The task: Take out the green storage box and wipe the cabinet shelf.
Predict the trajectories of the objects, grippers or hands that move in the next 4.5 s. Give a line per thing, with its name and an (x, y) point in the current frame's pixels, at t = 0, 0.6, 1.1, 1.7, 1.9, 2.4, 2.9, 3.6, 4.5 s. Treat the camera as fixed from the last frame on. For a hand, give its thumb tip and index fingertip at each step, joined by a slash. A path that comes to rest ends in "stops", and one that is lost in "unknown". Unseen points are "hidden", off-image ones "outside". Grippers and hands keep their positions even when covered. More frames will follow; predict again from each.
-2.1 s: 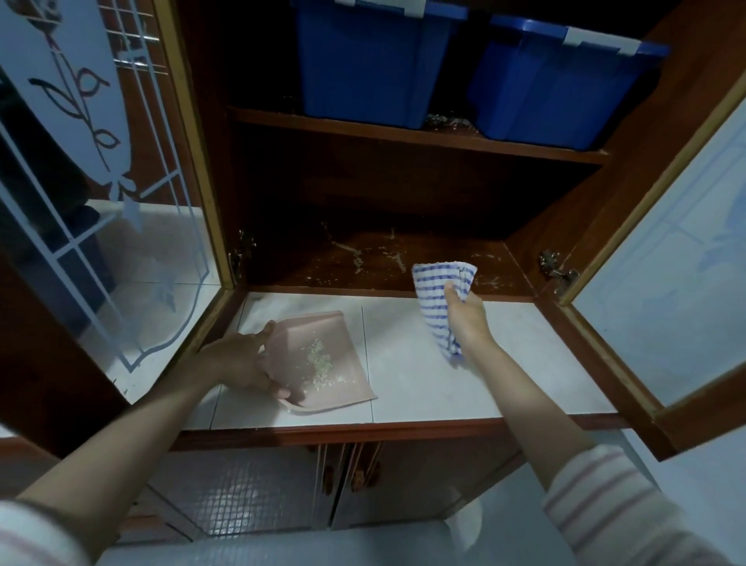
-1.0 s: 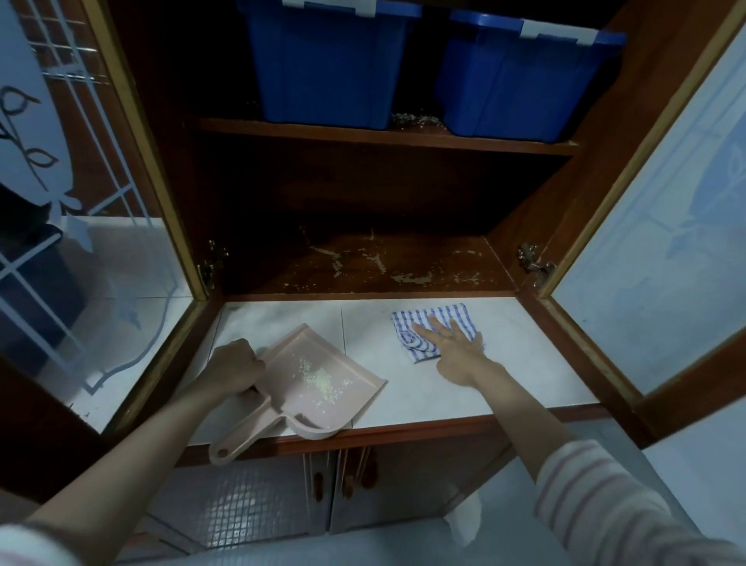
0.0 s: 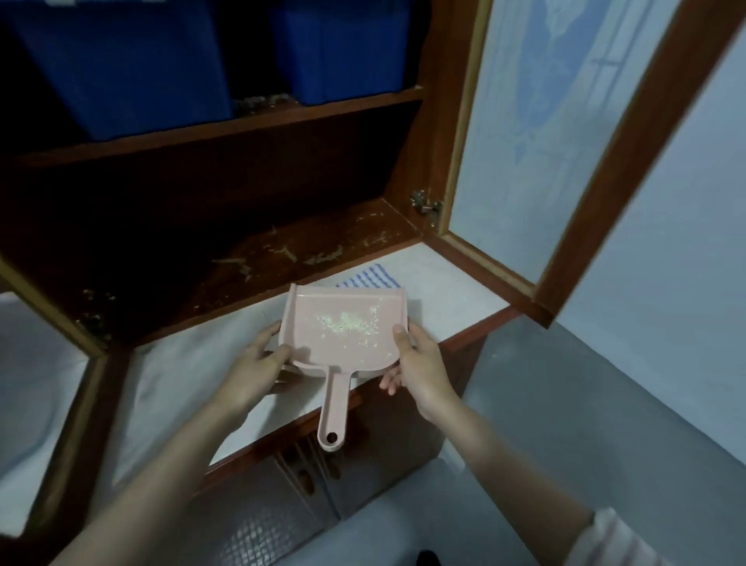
pink dustpan: (344, 333) (564, 381) (722, 513) outside outside outside outside (568, 429) (280, 360)
left hand: (289, 344)/(289, 319) (518, 375)/(518, 350) (655, 475)/(670, 460) outside/(633, 559) outside outside (635, 554)/(644, 565) (528, 425)/(523, 418) (225, 395)/(232, 398)
right hand: (393, 325)/(388, 311) (626, 397)/(623, 381) outside outside outside outside outside (632, 440)/(610, 423) (328, 336)/(323, 321)

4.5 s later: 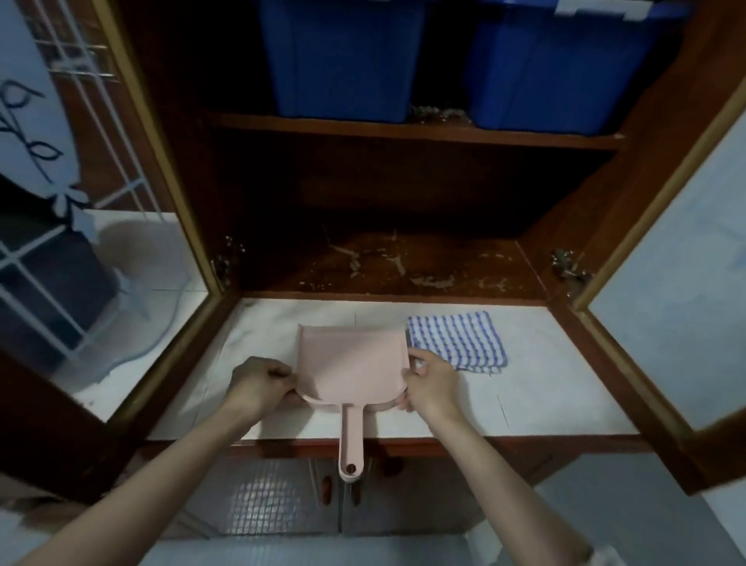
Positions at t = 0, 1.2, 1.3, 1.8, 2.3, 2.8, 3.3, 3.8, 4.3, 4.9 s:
pink dustpan: (353, 370) (340, 368) (340, 368) (340, 368) (340, 368) (340, 368) (342, 382) (458, 355) (496, 349) (492, 351)
blue and white checked cloth: (458, 341) (466, 349) (467, 345) (413, 318) (342, 336) (341, 355) (345, 357) (455, 331) (491, 325) (487, 328)
left hand: (294, 379)/(298, 384) (420, 338)/(420, 335) (423, 337)/(422, 333) (373, 310)/(375, 306) (304, 322)/(298, 316) (289, 328)/(282, 323) (314, 366)/(301, 353) (408, 330)/(401, 318) (448, 333)/(436, 316) (447, 332)/(432, 319)
right hand: (408, 368)/(408, 348) (491, 361)/(497, 357) (490, 350)/(491, 348) (451, 318)/(446, 315) (386, 334)/(387, 341) (393, 341)/(393, 330) (391, 361)/(390, 334) (511, 349)/(510, 343) (545, 335)/(541, 328) (535, 339)/(534, 327)

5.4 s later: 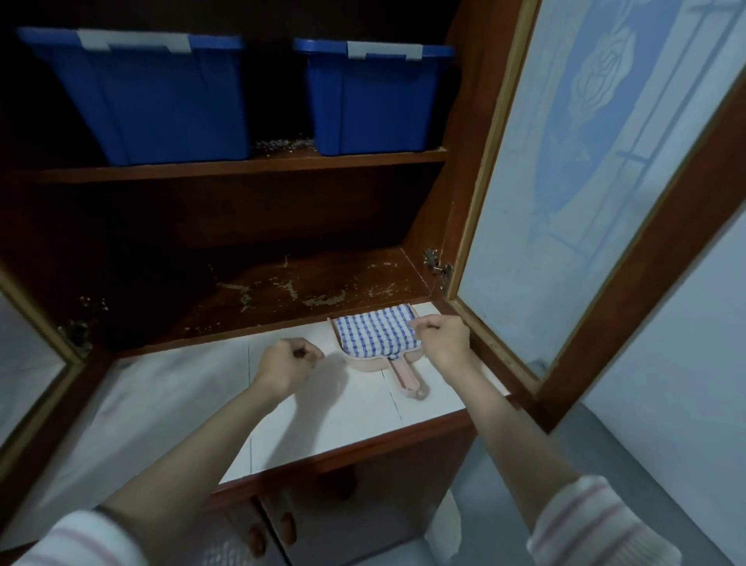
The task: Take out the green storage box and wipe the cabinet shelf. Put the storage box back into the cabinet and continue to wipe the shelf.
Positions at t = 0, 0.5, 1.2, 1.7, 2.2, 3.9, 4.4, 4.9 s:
left hand: (309, 352)/(322, 359) (195, 423)/(209, 442) (92, 490)/(97, 522) outside outside outside unknown
right hand: (424, 325)/(410, 325) (340, 412)/(316, 416) (224, 448)/(215, 471) outside outside outside outside unknown

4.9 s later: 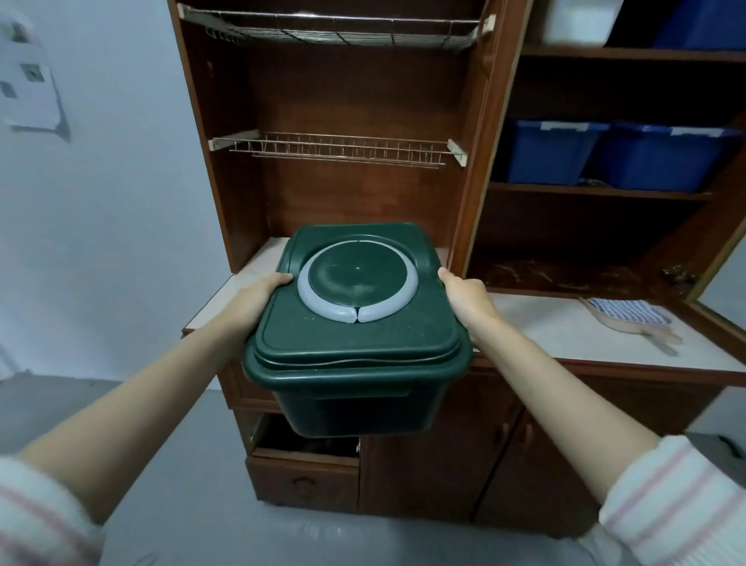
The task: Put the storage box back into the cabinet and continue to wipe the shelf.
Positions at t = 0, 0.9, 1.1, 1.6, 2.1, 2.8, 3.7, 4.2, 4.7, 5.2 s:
green storage box: (358, 327) (520, 440) (568, 434) (586, 327) (591, 295) (542, 266) (543, 260) (528, 251) (517, 249) (519, 243)
left hand: (294, 276)/(306, 281) (464, 375)/(457, 398) (508, 363)/(499, 385) (540, 271)/(533, 288) (547, 249)/(542, 264) (503, 228)/(509, 239) (503, 244)/(507, 255) (487, 226)/(488, 238) (476, 229)/(475, 241) (473, 225)/(481, 244)
right hand: (438, 267)/(436, 288) (656, 411)/(630, 439) (716, 409)/(690, 437) (687, 298)/(680, 308) (664, 262)/(653, 275) (593, 230)/(589, 245) (599, 247)/(590, 264) (582, 237)/(568, 249) (570, 233)/(557, 246) (568, 228)/(562, 242)

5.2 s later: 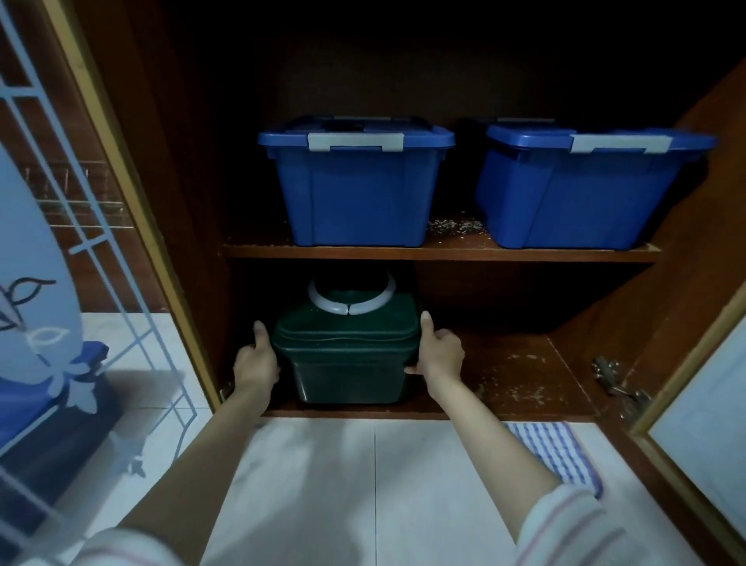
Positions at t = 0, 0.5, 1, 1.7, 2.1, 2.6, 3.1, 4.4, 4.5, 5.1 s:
blue storage box with black handle: (49, 420) (49, 420) (49, 420) (49, 420) (49, 420) (49, 420) outside outside outside outside
left hand: (258, 318)/(279, 347) (302, 422)/(309, 440) (286, 561)/outside outside outside outside outside outside outside outside
right hand: (428, 312)/(421, 334) (438, 407)/(440, 427) outside outside outside outside outside outside outside outside

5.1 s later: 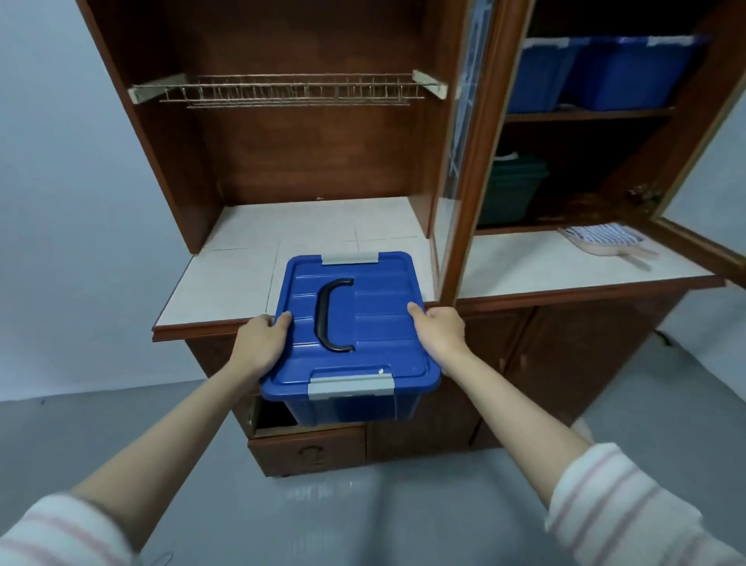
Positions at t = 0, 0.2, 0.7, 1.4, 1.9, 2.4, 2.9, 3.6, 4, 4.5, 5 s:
blue storage box with black handle: (351, 333) (382, 379) (524, 411) (632, 318) (642, 235) (633, 202) (613, 191) (602, 192) (600, 183) (584, 183) (580, 181)
left hand: (287, 306)/(284, 330) (317, 346)/(314, 369) (457, 359)/(445, 378) (579, 262)/(562, 283) (590, 201)/(579, 219) (588, 175)/(581, 191) (572, 171)/(573, 184) (570, 182)/(571, 197) (573, 170)/(577, 181) (564, 176)/(555, 181) (561, 174)/(552, 180)
right hand: (413, 302)/(427, 328) (451, 348)/(469, 379) (619, 398)/(647, 444) (730, 315)/outside (725, 214)/(743, 232) (692, 179)/(711, 192) (653, 165)/(675, 173) (640, 175)/(643, 188) (642, 175)/(648, 180) (626, 175)/(628, 179) (623, 170)/(621, 176)

